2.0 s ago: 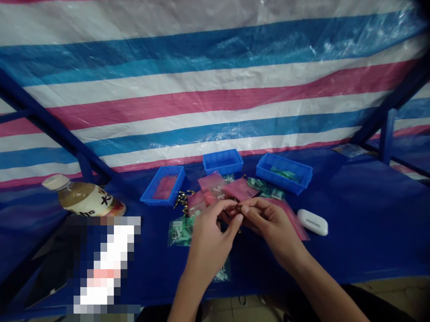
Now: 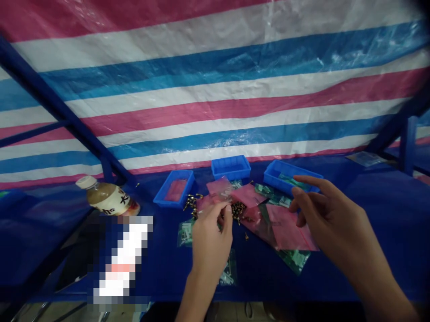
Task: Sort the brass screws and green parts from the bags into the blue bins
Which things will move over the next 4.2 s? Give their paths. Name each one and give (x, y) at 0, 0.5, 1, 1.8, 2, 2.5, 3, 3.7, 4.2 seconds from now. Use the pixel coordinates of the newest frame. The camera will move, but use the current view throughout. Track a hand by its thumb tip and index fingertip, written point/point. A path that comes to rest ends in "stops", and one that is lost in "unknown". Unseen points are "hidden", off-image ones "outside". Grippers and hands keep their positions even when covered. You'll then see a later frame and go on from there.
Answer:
brass screw: (247, 237) (247, 237) hidden hidden hidden (243, 217) (234, 172) hidden hidden
left hand: (229, 209)/(232, 208) (227, 212)/(233, 210) (233, 217)/(238, 216) (219, 210)/(224, 214) (231, 215)/(235, 219) (242, 220)/(246, 219) (219, 210)/(219, 201) (213, 204)/(214, 198) (244, 226)/(245, 215)

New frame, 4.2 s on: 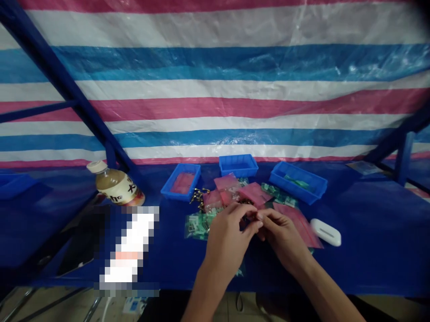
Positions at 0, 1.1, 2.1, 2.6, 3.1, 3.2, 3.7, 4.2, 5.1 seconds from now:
pink bag of metal parts: (228, 187) (228, 187) (224, 186) (234, 202) (258, 213) (260, 213) (269, 236) (271, 233) (249, 217)
left hand: (257, 220)/(259, 210) (257, 221)/(258, 221) (226, 209)/(225, 209) (234, 202)/(233, 197) (258, 212)/(260, 210) (263, 215)/(262, 210) (271, 226)/(266, 239) (261, 212)/(263, 217) (243, 200)/(242, 194)
right hand: (258, 216)/(256, 219) (261, 218)/(257, 219) (230, 181)/(233, 183) (248, 197)/(250, 200) (262, 213)/(264, 222) (264, 212)/(268, 222) (268, 211)/(269, 224) (270, 208)/(278, 224) (260, 225)/(258, 222)

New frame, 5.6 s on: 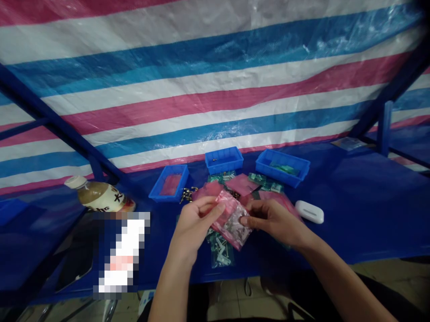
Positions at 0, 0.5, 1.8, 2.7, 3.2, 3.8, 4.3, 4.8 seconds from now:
pink bag of metal parts: (232, 219) (232, 232) (171, 182) stops
small green bag of parts: (203, 211) (203, 211) (203, 211) (203, 211) (209, 214) (232, 202) (236, 207) (245, 186)
left hand: (228, 204)/(225, 201) (238, 231)/(232, 233) (173, 175)/(176, 174) (166, 182)/(179, 178) (210, 217)/(202, 206) (229, 194)/(221, 190) (237, 213)/(236, 207) (222, 196)/(226, 194)
right hand: (242, 224)/(247, 224) (242, 229)/(246, 233) (245, 209)/(247, 215) (249, 203)/(246, 210) (248, 205)/(251, 219) (246, 204)/(241, 201) (251, 205)/(243, 202) (259, 190)/(249, 189)

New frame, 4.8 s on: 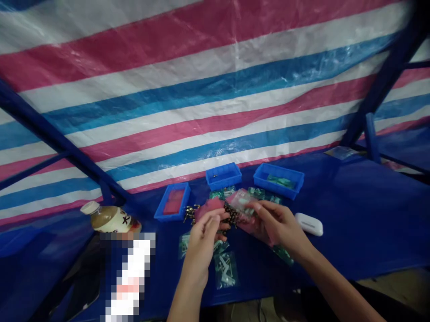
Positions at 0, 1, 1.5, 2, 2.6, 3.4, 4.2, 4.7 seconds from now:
left hand: (222, 214)/(225, 211) (221, 218)/(223, 218) (231, 225)/(235, 226) (236, 224)/(237, 220) (226, 221)/(225, 216) (205, 218)/(201, 210) (201, 219)/(199, 209) (208, 221)/(209, 213)
right hand: (255, 206)/(247, 205) (256, 217)/(258, 213) (244, 224)/(242, 223) (241, 227)/(233, 221) (236, 226)/(232, 219) (224, 193)/(228, 192) (223, 185)/(222, 186) (223, 194)/(221, 193)

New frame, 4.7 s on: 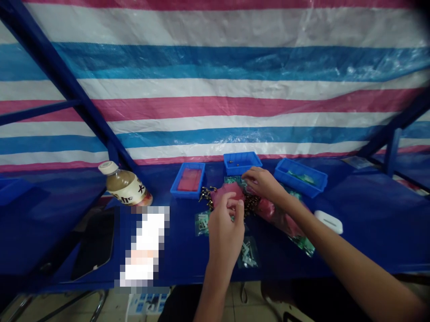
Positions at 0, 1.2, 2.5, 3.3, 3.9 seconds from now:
pink bag of metal parts: (229, 193) (229, 193) (229, 193) (261, 201) (284, 222)
left hand: (241, 201)/(238, 195) (264, 210)/(265, 202) (248, 207)/(249, 207) (260, 202)/(247, 193) (273, 218)/(278, 219)
right hand: (246, 180)/(242, 179) (272, 205)/(269, 212) (237, 187)/(241, 187) (280, 185)/(272, 186) (292, 216)/(294, 219)

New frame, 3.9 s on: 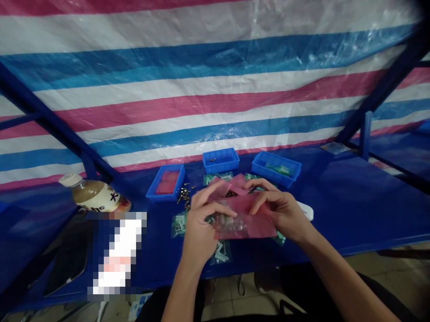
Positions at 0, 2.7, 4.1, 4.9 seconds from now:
pink bag of metal parts: (245, 217) (167, 181) stops
pink bag of metal parts: (218, 188) (218, 188) (215, 185) (240, 200)
left hand: (233, 214)/(236, 215) (158, 183)/(158, 184) (207, 187)/(206, 186) (241, 206)/(239, 199)
right hand: (249, 211)/(251, 214) (256, 195)/(251, 201) (254, 196)/(248, 202) (243, 201)/(240, 204)

